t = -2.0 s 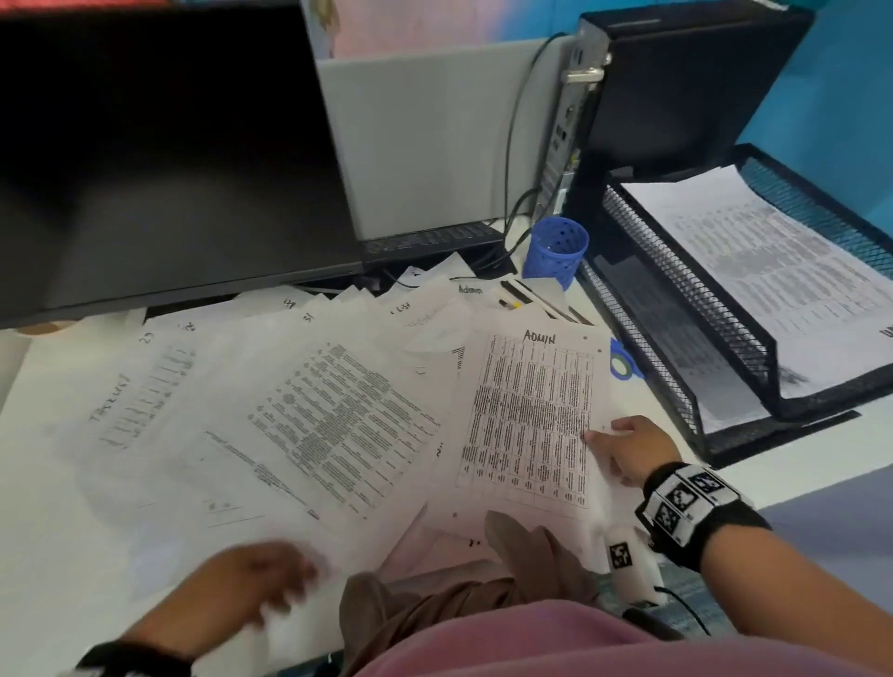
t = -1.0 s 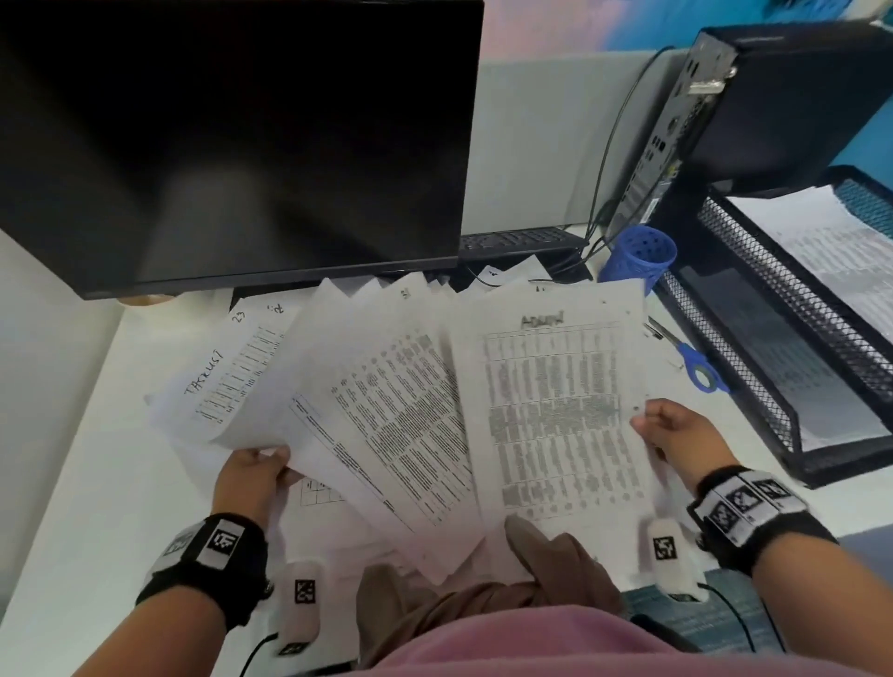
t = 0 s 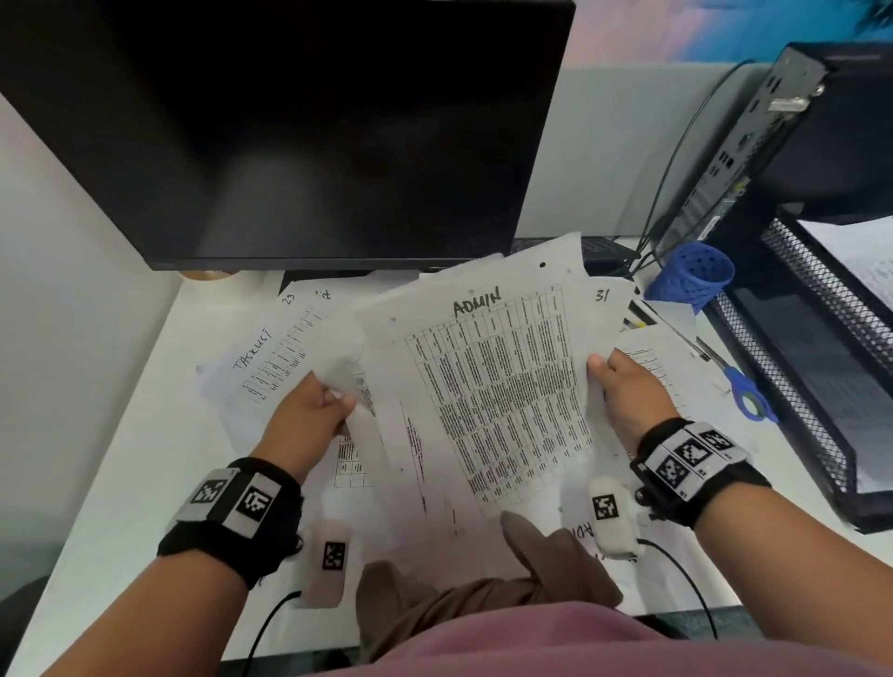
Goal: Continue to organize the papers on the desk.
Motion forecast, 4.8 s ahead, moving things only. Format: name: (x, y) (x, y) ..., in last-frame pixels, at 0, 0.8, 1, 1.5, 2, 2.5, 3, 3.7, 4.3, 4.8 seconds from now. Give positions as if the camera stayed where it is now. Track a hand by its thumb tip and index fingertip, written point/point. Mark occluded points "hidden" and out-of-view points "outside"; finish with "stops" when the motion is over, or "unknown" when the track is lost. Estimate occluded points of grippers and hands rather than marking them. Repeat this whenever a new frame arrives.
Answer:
paper stack headed ADMIN: (488, 398) (473, 387) (474, 422) (526, 489) (526, 465) (502, 449) (475, 460) (470, 395) (468, 425) (486, 287)
left hand: (351, 399)/(353, 394) (410, 367)/(374, 351) (442, 417)/(421, 395) (424, 521)/(444, 495) (426, 510)/(440, 493) (410, 481)/(407, 471) (402, 448)/(395, 424) (366, 349)/(374, 334) (399, 392)/(385, 395) (420, 315)/(390, 251)
right hand: (597, 353)/(588, 373) (535, 389)/(546, 350) (549, 417)/(537, 380) (604, 408)/(576, 381) (529, 373)/(511, 329) (543, 408)/(543, 376) (567, 380)/(564, 373) (583, 345)/(569, 339) (546, 390)/(532, 372) (581, 326)/(588, 277)

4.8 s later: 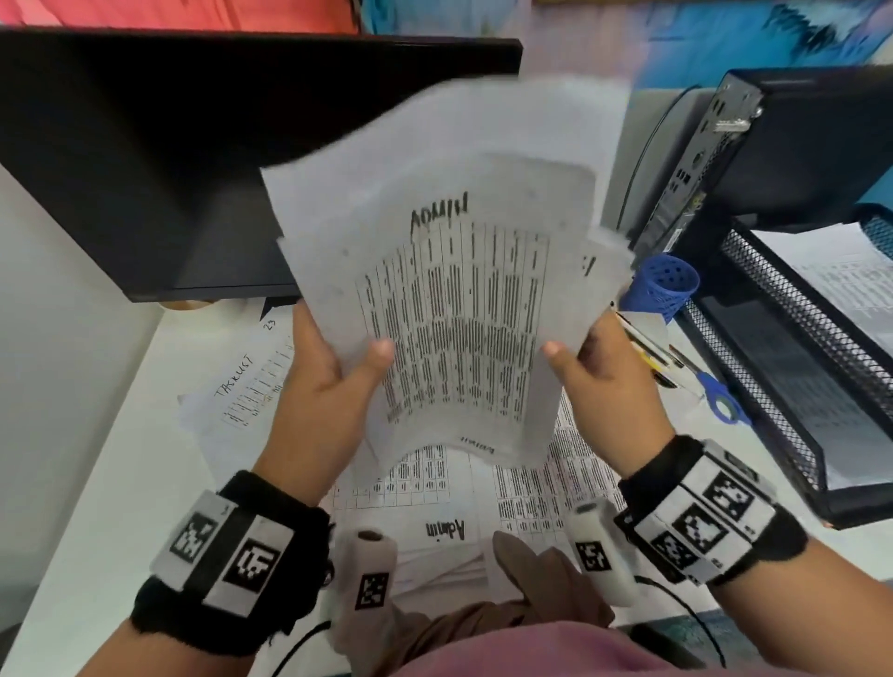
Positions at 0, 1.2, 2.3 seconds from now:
paper stack headed ADMIN: (449, 307) (446, 339) (449, 341)
left hand: (386, 337)/(353, 278) (384, 348)/(367, 318) (386, 358)/(362, 328)
right hand: (544, 340)/(547, 294) (545, 261)/(542, 200) (537, 364)/(521, 340)

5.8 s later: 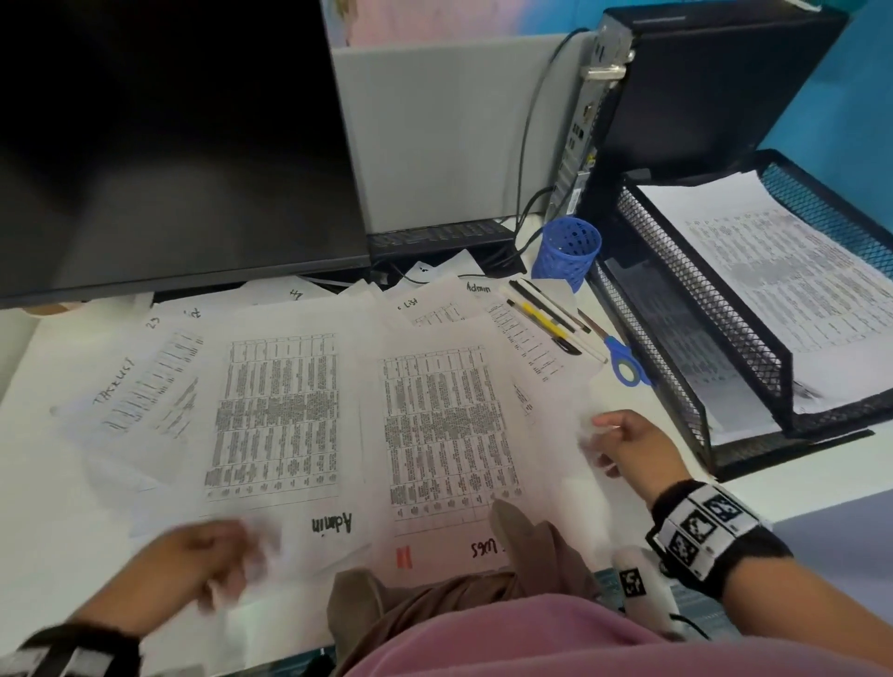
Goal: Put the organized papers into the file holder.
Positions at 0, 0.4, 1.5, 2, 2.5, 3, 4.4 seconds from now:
paper stack headed IT Logs: (446, 436) (442, 429) (366, 394) (350, 447) (345, 507) (313, 461) (295, 418)

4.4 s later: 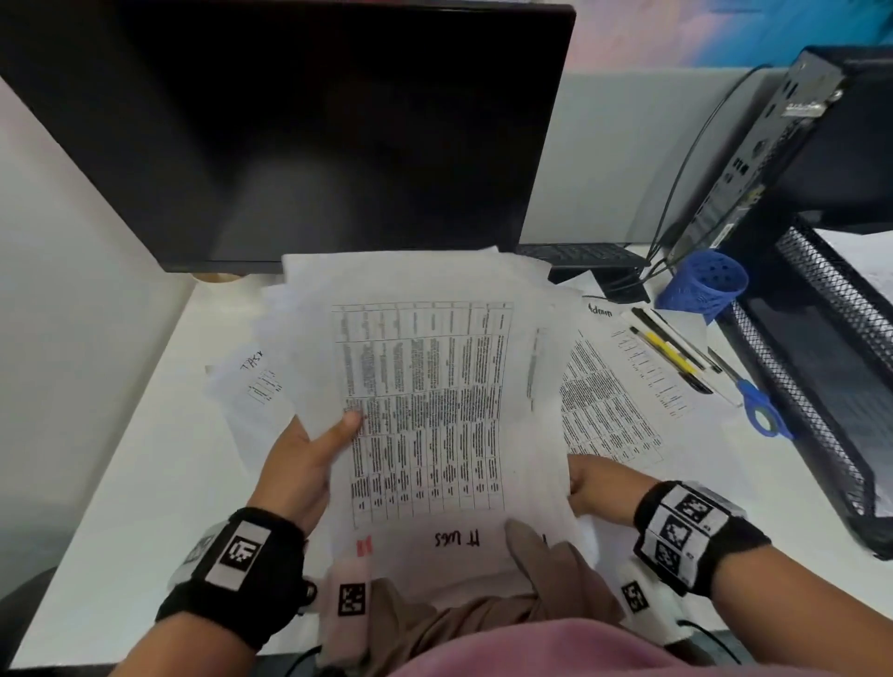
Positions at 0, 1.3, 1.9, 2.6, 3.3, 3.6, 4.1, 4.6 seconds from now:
paper stack headed IT Logs: (426, 412) (436, 433) (470, 420) (439, 346) (483, 338) (477, 324) (462, 363) (479, 296)
left hand: (367, 414)/(355, 386) (368, 408)/(364, 379) (392, 394)/(417, 354) (349, 323)/(350, 327) (441, 359)/(420, 313) (455, 340)/(424, 293) (411, 373)/(403, 348) (371, 318)/(370, 282)
right hand: (561, 517)/(534, 501) (594, 330)/(599, 341) (643, 241)/(624, 252) (604, 245)/(570, 303) (536, 358)/(538, 300) (526, 316)/(535, 279) (587, 241)/(562, 223) (583, 303)/(585, 262)

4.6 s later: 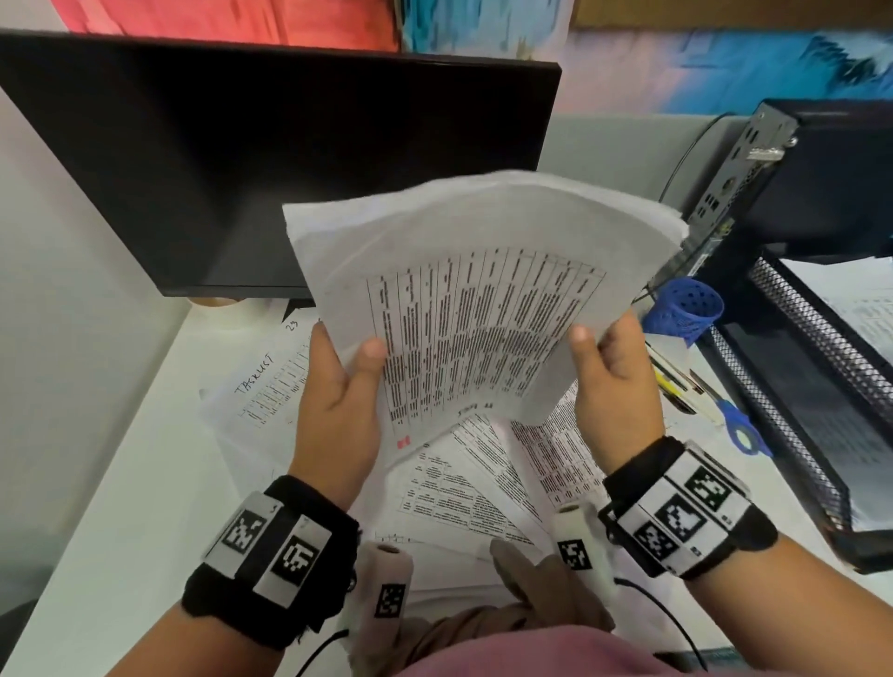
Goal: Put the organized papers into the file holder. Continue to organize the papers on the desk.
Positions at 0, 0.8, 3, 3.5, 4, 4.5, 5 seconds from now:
paper stack headed IT Logs: (477, 321) (468, 378) hidden hidden (850, 451) stops
paper stack headed Task List: (558, 454) (558, 454) (558, 454) (558, 454) (558, 454) (542, 433) (531, 411)
left hand: (375, 342)/(375, 308) (401, 409)/(405, 376) unknown
right hand: (573, 328)/(574, 290) (563, 458)/(556, 431) unknown

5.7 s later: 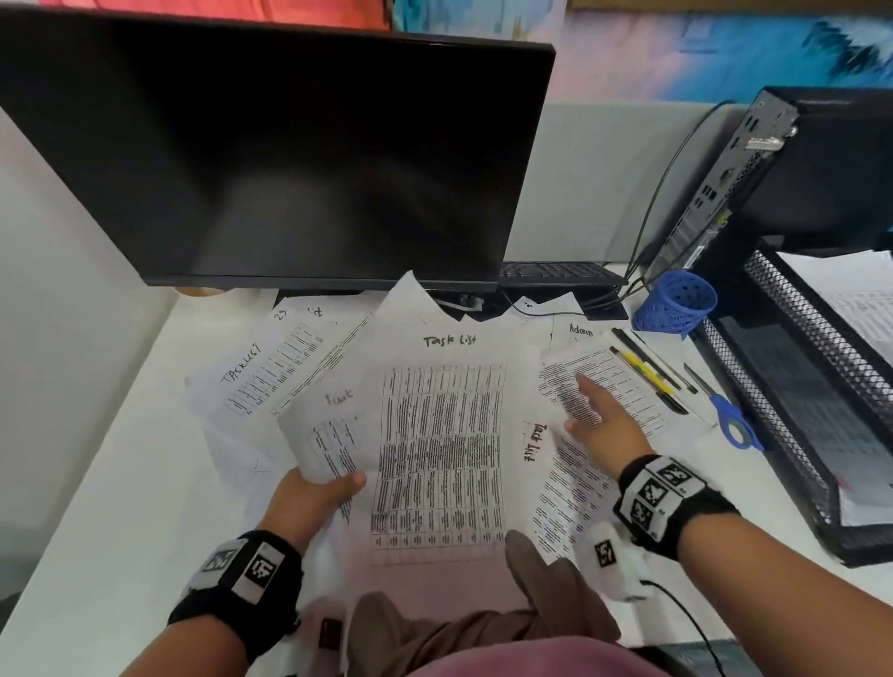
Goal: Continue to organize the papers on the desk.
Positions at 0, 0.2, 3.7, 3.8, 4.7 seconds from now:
paper stack headed Task List: (440, 454) (437, 465) hidden (401, 511) (414, 448)
right hand: (567, 419)/(574, 371) (538, 421)/(540, 363) unknown

